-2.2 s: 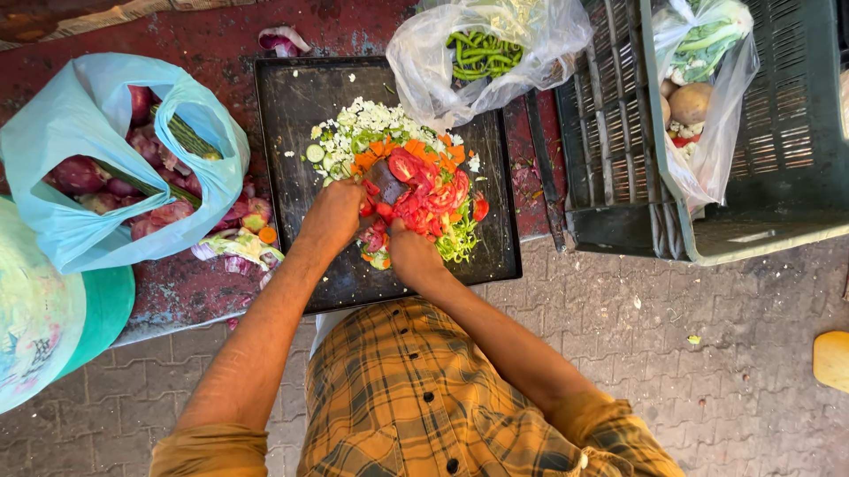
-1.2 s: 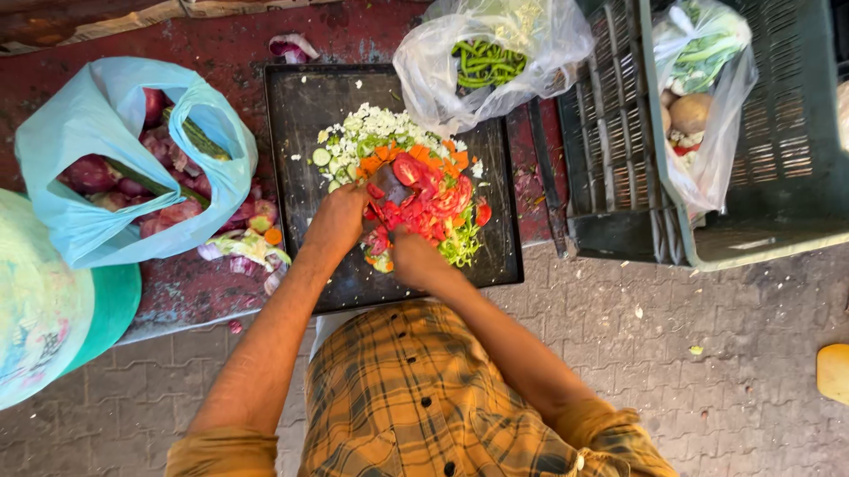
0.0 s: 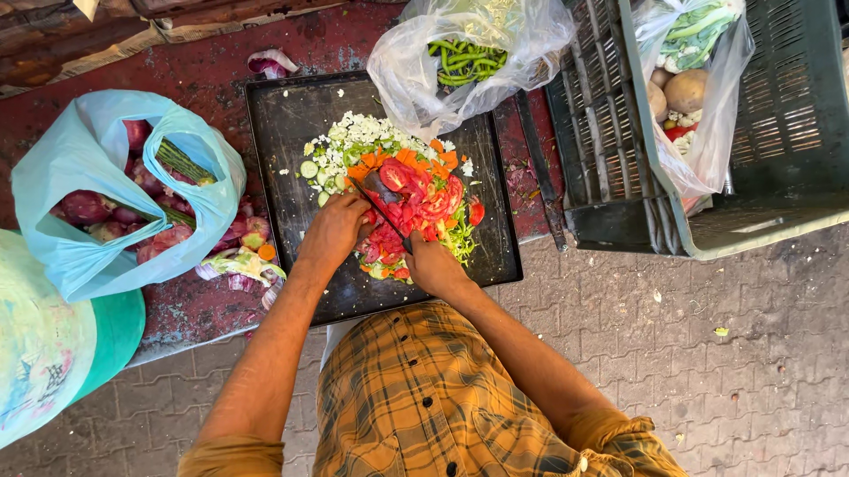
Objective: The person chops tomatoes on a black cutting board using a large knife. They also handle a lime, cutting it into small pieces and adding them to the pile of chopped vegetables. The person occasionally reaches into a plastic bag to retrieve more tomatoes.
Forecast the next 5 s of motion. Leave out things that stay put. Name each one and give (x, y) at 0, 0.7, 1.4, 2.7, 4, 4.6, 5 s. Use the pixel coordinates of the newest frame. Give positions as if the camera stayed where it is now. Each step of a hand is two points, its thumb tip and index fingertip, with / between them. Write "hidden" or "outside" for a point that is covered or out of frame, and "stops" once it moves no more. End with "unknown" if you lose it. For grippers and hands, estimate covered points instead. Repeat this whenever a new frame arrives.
black-handled knife: (389, 221) (389, 231) (390, 240) (375, 224) (422, 233) (458, 245) (445, 244)
red tomato piece: (397, 175) (397, 175) (397, 175) (397, 175) (397, 175) (401, 166) (359, 197)
left hand: (369, 224)/(367, 208) (362, 226)/(359, 221) (361, 224)/(360, 220) (353, 219)/(357, 217) (408, 265)/(407, 247) (403, 179)/(397, 154) (359, 201)/(351, 194)
right hand: (405, 255)/(418, 246) (406, 267)/(417, 257) (403, 260)/(407, 237) (391, 258)/(401, 247) (436, 270)/(447, 261) (461, 283)/(469, 281) (454, 286)/(459, 278)

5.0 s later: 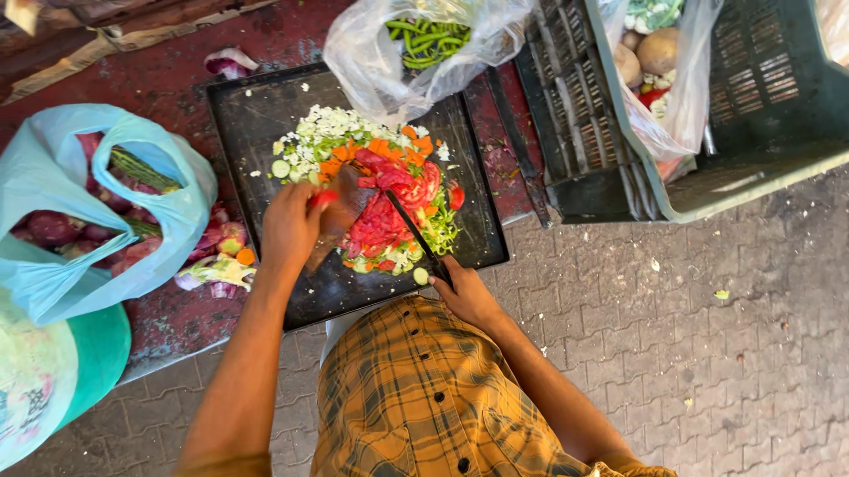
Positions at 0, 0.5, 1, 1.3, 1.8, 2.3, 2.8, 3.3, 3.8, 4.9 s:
black-handled knife: (418, 237) (377, 239) (354, 227) (353, 230) (352, 230) (352, 232) (349, 230) (351, 216) hidden hidden
red tomato piece: (324, 199) (322, 230) (330, 220) (327, 223) (329, 221) (327, 224) (329, 224) (326, 225) (337, 219) (336, 220)
left hand: (324, 203)/(314, 196) (309, 232)/(325, 221) (320, 219)/(325, 215) (319, 225)/(325, 216) (314, 220)/(325, 218) (326, 229)/(321, 218) (313, 224)/(322, 212) (315, 228)/(323, 216) (324, 223)/(329, 215) (335, 232)/(333, 213)
right hand: (430, 279)/(436, 270) (396, 280)/(405, 273) (376, 258)/(386, 246) (378, 265)/(389, 254) (369, 250)/(376, 244) (375, 260)/(381, 249) (368, 250)/(370, 239) (382, 248)/(386, 239) (384, 256)/(388, 246) (370, 246)/(374, 238)

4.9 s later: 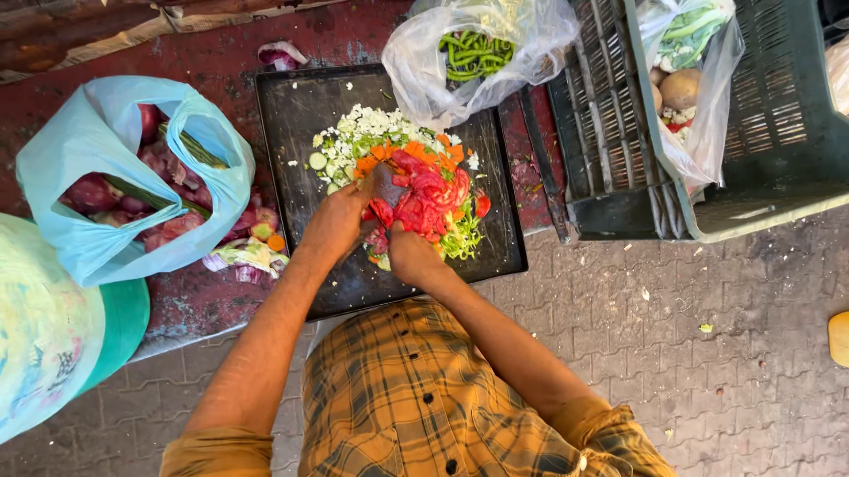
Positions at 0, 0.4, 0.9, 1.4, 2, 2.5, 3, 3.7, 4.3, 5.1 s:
black-handled knife: hidden (390, 224) (390, 230) (386, 227) (398, 232) (393, 230) (391, 228) (431, 240) (436, 204) (496, 201)
small wooden cutting block: (375, 192) (375, 192) (375, 192) (375, 192) (375, 192) (375, 192) (375, 192) (375, 192) (375, 192) (380, 216)
red tomato piece: (371, 212) (374, 212) (375, 211) (375, 210) (374, 218) (379, 208) (384, 210) (390, 197) hidden hidden
left hand: (370, 224)/(369, 205) (352, 212)/(366, 205) (368, 225)/(362, 211) (366, 221)/(362, 211) (374, 219)/(371, 208) (369, 213)/(370, 205) (362, 214)/(372, 206) (375, 212)/(369, 209) (400, 249)/(401, 246) (358, 260)/(329, 220)
right hand: (396, 243)/(400, 236) (401, 254)/(411, 245) (402, 253)/(409, 245) (404, 255)/(408, 243) (396, 251)/(403, 252) (404, 256)/(415, 246) (396, 247)/(407, 241) (434, 259)/(443, 248) (454, 240)/(466, 231) (485, 231)/(495, 221)

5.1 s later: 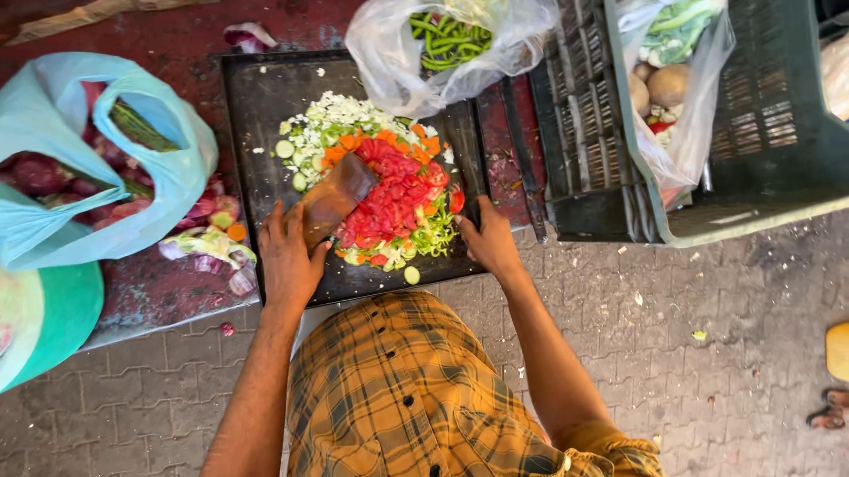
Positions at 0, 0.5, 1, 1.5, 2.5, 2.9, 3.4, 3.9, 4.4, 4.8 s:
black-handled knife: (474, 192) (460, 187) (355, 233) (380, 227) (424, 194) (417, 184) (414, 178) (405, 199) (398, 210) (401, 203)
small wooden cutting block: (334, 199) (320, 197) (283, 207) (301, 212) (295, 251) (279, 252) (287, 236) (277, 245) (206, 267) (215, 261)
left hand: (328, 246)/(298, 203) (327, 241)/(304, 198) (308, 233)/(287, 206) (294, 238)/(284, 226) (291, 289)/(271, 274) (287, 286)/(264, 269) (285, 271)/(284, 257) (279, 280)/(275, 262) (226, 313)/(194, 279) (222, 299)/(191, 275)
right hand: (460, 222)/(471, 213) (444, 213)/(457, 200) (379, 270)/(381, 266) (401, 263)/(399, 269) (408, 222)/(429, 181) (396, 205)/(415, 165) (408, 218)/(423, 209) (392, 240)/(403, 236) (384, 254)/(393, 253) (385, 252)/(393, 250)

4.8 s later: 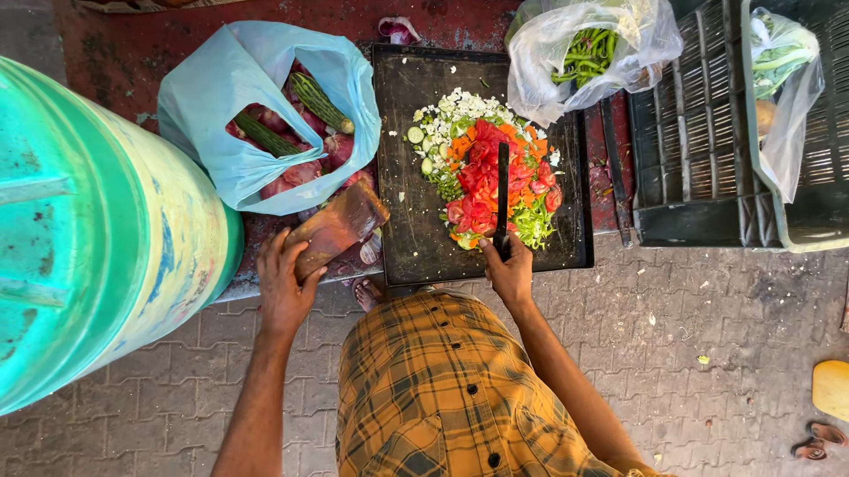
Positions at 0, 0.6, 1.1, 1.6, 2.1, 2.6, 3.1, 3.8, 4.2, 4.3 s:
black-handled knife: (503, 199) (494, 208) (492, 215) (537, 226) (606, 218) (623, 180) (579, 179) hidden hidden hidden
clear plastic bag of green chilies: (590, 56) (590, 56) (590, 56) (590, 56) (590, 56) (647, 30) (632, 15) outside outside outside
left hand: (324, 269)/(304, 241) (325, 254)/(305, 228) (346, 263)/(316, 237) (429, 283)/(425, 261) (530, 233)/(525, 200) (594, 117)/(574, 50) (564, 30)/(561, 18) (689, 18)/outside (766, 221)/(780, 210) (785, 234)/(807, 217)
right hand: (482, 241)/(487, 241) (473, 249)/(476, 248) (472, 254)/(476, 253) (509, 261)/(512, 260) (578, 250)/(579, 247) (607, 210)/(610, 206) (569, 204)/(584, 191) (676, 157)/(764, 127) (740, 134)/(814, 93) (746, 129)/(819, 88)

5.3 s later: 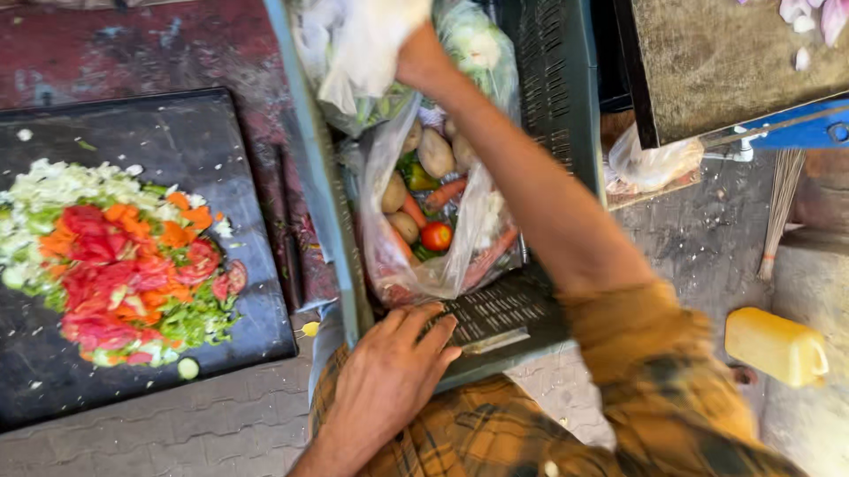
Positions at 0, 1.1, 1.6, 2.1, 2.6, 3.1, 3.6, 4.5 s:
clear plastic bag of green chilies: (361, 60) (314, 103) stops
small yellow lime: hidden hidden hidden hidden hidden (419, 259) (359, 266) (344, 271)
clear plastic bag of mixed vegetables: (438, 179) (418, 187) (418, 187) (425, 182) (461, 162) (418, 186) stops
left hand: (457, 359)/(449, 318) (440, 332)/(447, 289) (442, 336)/(449, 294) (454, 331)/(454, 295) (482, 322)/(474, 296) (414, 279)/(409, 239) (348, 260)/(373, 250) (326, 258)/(349, 259)
right hand: (338, 63)/(331, 24) (472, 206)/(464, 197) (466, 218)/(482, 219) (475, 190)/(475, 189) (496, 196)/(484, 184) (427, 276)/(418, 240) (440, 218)/(421, 204) (404, 222)/(409, 222)

